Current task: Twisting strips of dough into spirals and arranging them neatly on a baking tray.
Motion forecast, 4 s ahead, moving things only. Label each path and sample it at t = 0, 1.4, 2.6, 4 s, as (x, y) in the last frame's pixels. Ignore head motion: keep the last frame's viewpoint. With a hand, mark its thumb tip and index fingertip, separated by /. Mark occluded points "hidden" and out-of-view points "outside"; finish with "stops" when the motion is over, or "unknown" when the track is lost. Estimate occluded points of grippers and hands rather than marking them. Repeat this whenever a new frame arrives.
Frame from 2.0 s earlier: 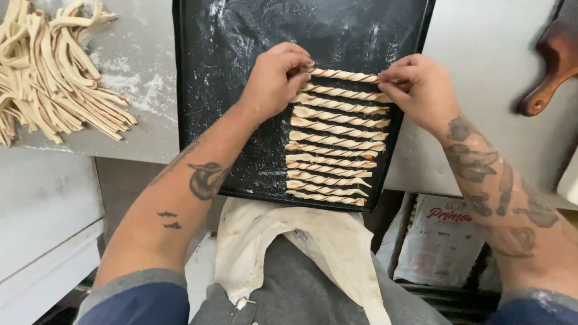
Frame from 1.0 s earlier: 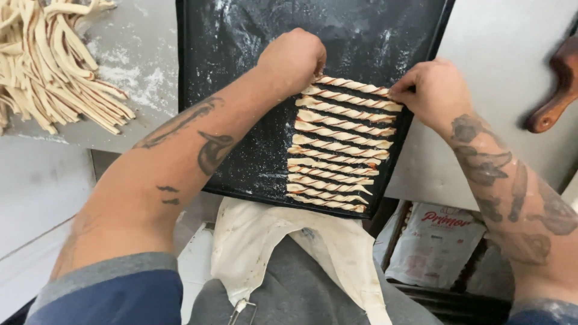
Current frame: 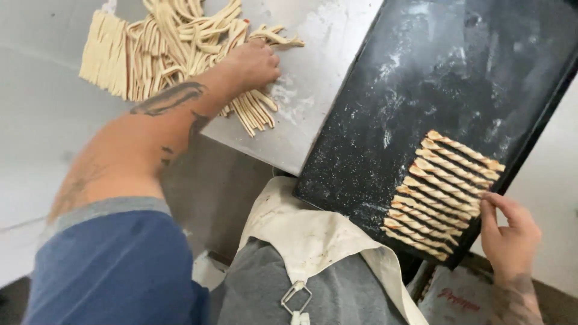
red-striped dough strip: (275, 40) (387, 213) (388, 189) (439, 173)
left hand: (260, 79)/(268, 75) (359, 190)/(366, 200) (349, 181)/(352, 180) (421, 166)/(422, 168)
right hand: (485, 202)/(486, 196) (427, 220)/(419, 214) (445, 212)/(425, 177) (449, 194)/(450, 184)

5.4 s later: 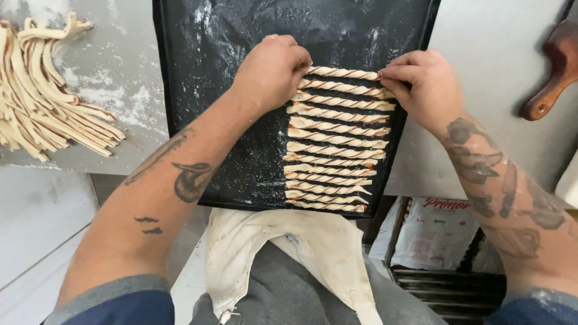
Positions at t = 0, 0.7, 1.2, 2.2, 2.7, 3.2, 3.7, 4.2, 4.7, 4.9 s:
red-striped dough strip: hidden hidden hidden outside (118, 91) (110, 93) (44, 131) (20, 152) (28, 182) (23, 192)
red-striped dough strip: hidden hidden hidden hidden (134, 98) (125, 99) (89, 117) (46, 138) stops
left hand: (301, 65)/(305, 69) (299, 51)/(309, 50) (272, 84)/(277, 63) outside (93, 94)/(101, 80) (94, 97)/(93, 86) (23, 131)/(23, 111) outside outside outside
right hand: (381, 80)/(380, 74) (388, 80)/(388, 77) (419, 73)/(422, 57) (269, 223)/(272, 214) (228, 222)/(230, 211) (216, 225)/(219, 213) (128, 184)/(131, 164) (54, 162)/(41, 141) (66, 183)/(60, 162) (71, 191)/(67, 176)

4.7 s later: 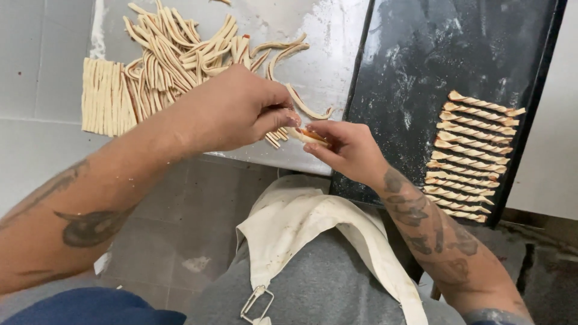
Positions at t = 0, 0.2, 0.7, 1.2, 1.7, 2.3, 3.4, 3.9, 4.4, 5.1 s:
red-striped dough strip: (307, 135) (305, 142) (302, 157) (301, 156) (300, 163) (305, 169) (441, 210) (465, 182) (441, 181) (512, 193)
left hand: (293, 119)/(280, 122) (299, 126)/(282, 128) (291, 136)/(280, 140) (289, 145)/(274, 146) (293, 145)/(273, 148) (298, 156)/(284, 157) (383, 195)/(392, 203) (409, 192)/(418, 184) (408, 174)/(417, 158) (441, 194)/(446, 196)
right hand: (308, 148)/(308, 130) (311, 154)/(309, 143) (298, 173)/(300, 148) (307, 167)/(307, 153) (301, 170)/(292, 165) (316, 185)/(310, 168) (504, 213)/(486, 194) (499, 174)/(508, 161) (478, 183)/(470, 175) (551, 181)/(564, 183)

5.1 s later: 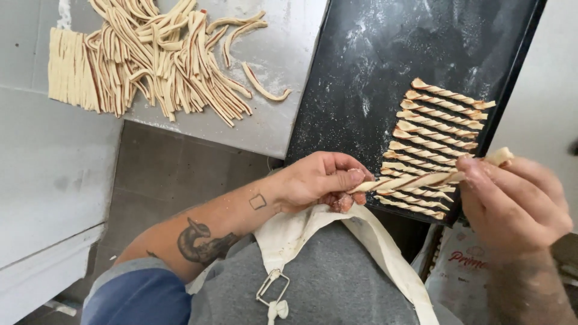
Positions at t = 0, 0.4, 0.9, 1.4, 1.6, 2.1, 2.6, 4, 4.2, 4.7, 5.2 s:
red-striped dough strip: (424, 180) (407, 172) (445, 162) (474, 89) (461, 83) (451, 87) (449, 89) (438, 83) stops
red-striped dough strip: (262, 89) (262, 89) (262, 89) (262, 89) (262, 89) (262, 89) (262, 89) (264, 87) (276, 95) (256, 97) (238, 124)
left hand: (361, 177)/(371, 181) (353, 170)/(356, 160) (387, 170)/(390, 167) (448, 79)/(452, 71) (434, 73)/(439, 68) (419, 85)/(418, 80) (404, 68)/(413, 76) (279, 110)/(279, 95) (286, 104)/(282, 97) (241, 83)/(245, 64) (253, 141)/(251, 115)
right hand: (462, 169)/(467, 171) (447, 189)/(448, 174) (470, 166)/(518, 148) (496, 106)/(498, 98) (485, 96)/(484, 94) (481, 98)/(476, 96) (477, 98)/(474, 97) (410, 159)/(413, 152) (357, 155)/(360, 143) (273, 120)/(278, 102) (257, 132)/(245, 121)

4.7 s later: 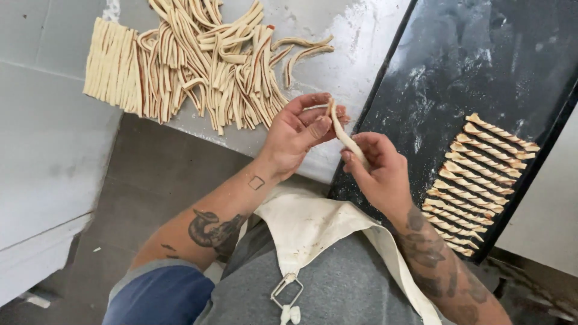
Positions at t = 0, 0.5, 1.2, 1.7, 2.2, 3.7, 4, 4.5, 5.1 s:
red-striped dough strip: (346, 137) (340, 170) (364, 198) (365, 206) (364, 207) (414, 217) (428, 203) (400, 212) (384, 196)
left hand: (329, 118)/(329, 96) (329, 178)/(328, 150) (353, 197)/(359, 186) (348, 198)/(356, 187) (342, 199)/(353, 190) (359, 205)/(369, 208) (375, 223)/(377, 232) (354, 203)/(362, 198) (345, 199)/(350, 189)
right hand: (346, 156)/(354, 138) (351, 177)/(340, 164) (368, 203)/(356, 193) (366, 215)/(361, 207) (370, 216)/(367, 209) (459, 205)/(449, 194) (439, 222)/(529, 182) (435, 213)/(435, 206) (400, 193)/(400, 180)

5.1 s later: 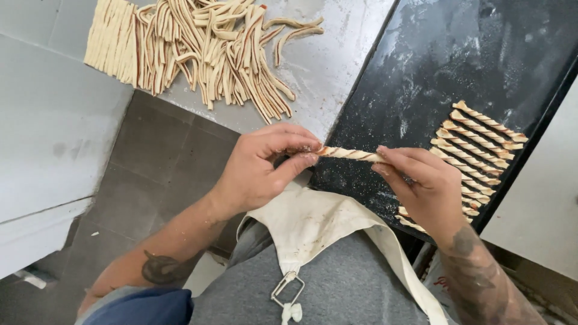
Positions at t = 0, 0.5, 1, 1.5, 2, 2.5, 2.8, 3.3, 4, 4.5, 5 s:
red-striped dough strip: (352, 154) (352, 159) (345, 163) (386, 179) (422, 188) (475, 183) (508, 136) (484, 113) (478, 118) (467, 120) (489, 120)
left hand: (314, 156)/(320, 147) (310, 157)/(314, 145) (314, 163)/(318, 151) (330, 173)/(332, 166) (383, 178)/(384, 170) (441, 174)/(437, 168) (493, 123)/(488, 115) (455, 105)/(459, 101) (456, 106)/(458, 109) (440, 100)/(441, 98) (448, 112)/(451, 113)
right hand: (377, 164)/(376, 149) (390, 166)/(389, 163) (370, 171)/(370, 160) (471, 205)/(421, 195) (446, 197)/(454, 177) (502, 187)/(494, 192) (529, 145)/(534, 140) (511, 129)/(507, 127) (501, 136)/(501, 131) (498, 134)/(497, 131) (517, 130)/(512, 129)

